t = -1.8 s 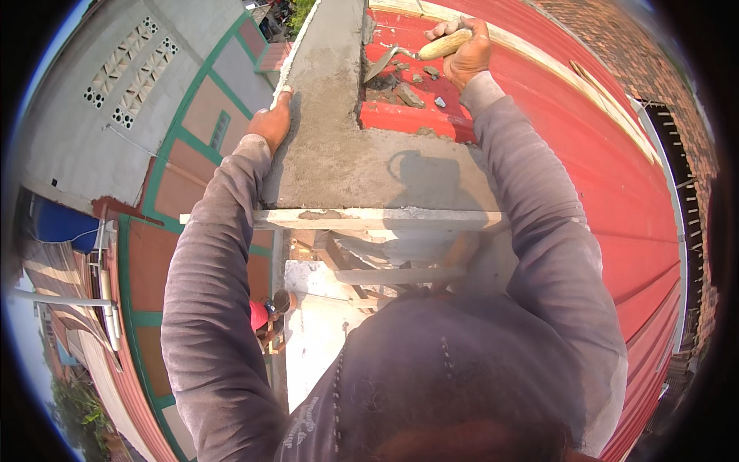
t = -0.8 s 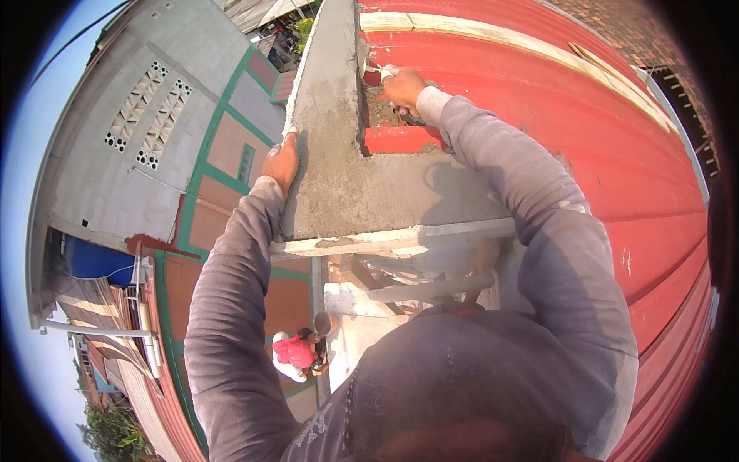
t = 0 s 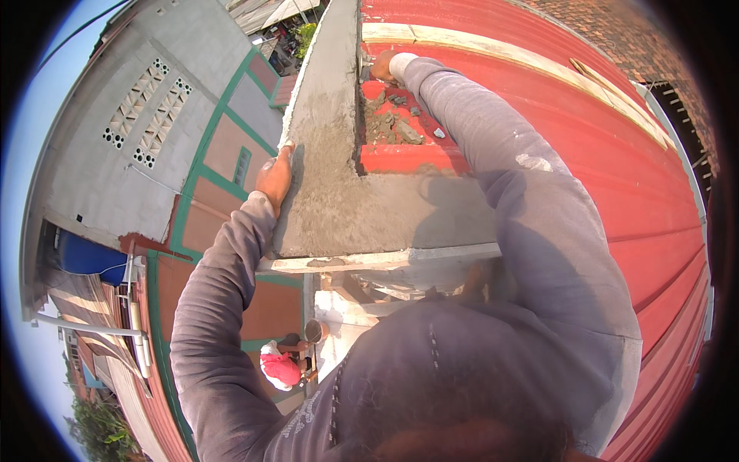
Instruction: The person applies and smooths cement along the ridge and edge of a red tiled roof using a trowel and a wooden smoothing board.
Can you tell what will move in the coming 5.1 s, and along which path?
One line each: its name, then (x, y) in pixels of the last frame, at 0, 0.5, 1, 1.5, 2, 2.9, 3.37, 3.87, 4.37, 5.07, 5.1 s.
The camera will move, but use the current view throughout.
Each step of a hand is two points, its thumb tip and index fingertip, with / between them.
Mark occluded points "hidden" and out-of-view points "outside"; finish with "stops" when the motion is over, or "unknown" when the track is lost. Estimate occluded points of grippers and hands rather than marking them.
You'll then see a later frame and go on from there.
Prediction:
metal trowel with pale wooden handle: (368, 62) (382, 55) (377, 39) (376, 43) (374, 45) (375, 50) (393, 50) (377, 64) (382, 57) (373, 55) (371, 56)
left hand: (290, 144)/(285, 162) (295, 131)/(294, 149) (296, 136)/(293, 150) (293, 137)/(295, 150) (295, 136)/(290, 152) (293, 138)/(292, 153) (301, 129)/(298, 144) (292, 139)/(293, 152) (298, 138)/(296, 150) (296, 136)/(290, 152) (300, 131)/(292, 146)
right hand: (391, 81)/(395, 83) (407, 68)/(417, 67) (397, 43)/(398, 49) (390, 50)/(393, 51) (395, 41)/(400, 45) (396, 61)/(392, 59) (415, 55)/(422, 59) (414, 79)/(415, 79) (395, 63)/(403, 67) (398, 59)/(401, 67) (404, 57)/(409, 64)

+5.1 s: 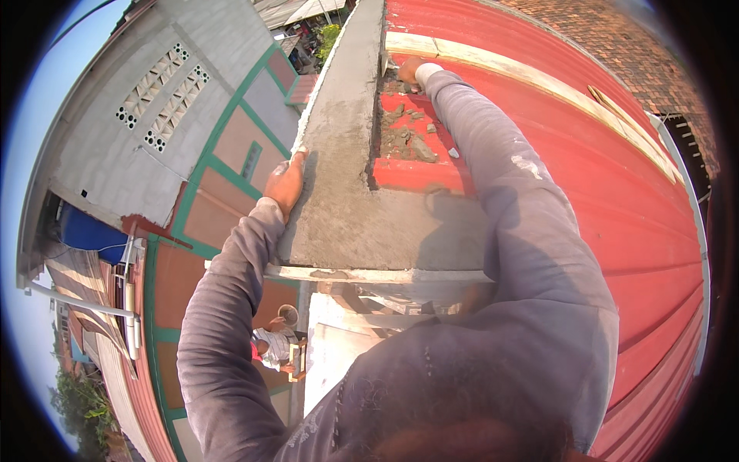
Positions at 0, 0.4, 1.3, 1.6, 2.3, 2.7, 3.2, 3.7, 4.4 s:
metal trowel with pale wooden handle: (389, 66) (422, 71) (393, 77) (399, 76) (398, 70) (397, 77) (406, 71) (418, 81) (428, 119)
right hand: (422, 70)/(426, 77) (439, 91)/(440, 93) (400, 107)/(403, 109) (409, 98)/(411, 99) (411, 100)/(410, 99) (416, 100)/(417, 101) (416, 97)/(419, 95) (432, 104)/(435, 102) (449, 130)/(450, 135)

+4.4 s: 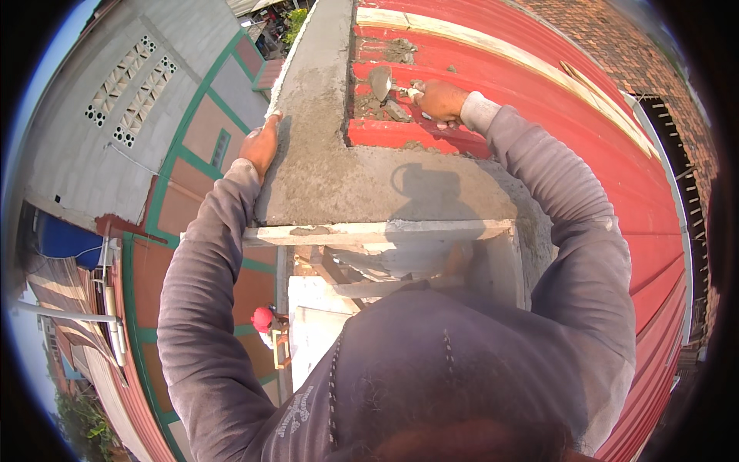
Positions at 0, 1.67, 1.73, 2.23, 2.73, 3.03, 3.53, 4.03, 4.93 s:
metal trowel with pale wooden handle: (393, 87) (417, 116) (418, 114) (438, 116) (427, 100) (418, 85) (418, 72) (409, 93) (401, 83)
right hand: (413, 94)/(414, 101) (460, 112)/(451, 103) (467, 117)/(455, 105) (475, 114)/(464, 98) (464, 98)/(458, 81) (452, 85)/(446, 69) (450, 74)/(446, 59) (445, 94)/(440, 77) (435, 82)/(432, 67)

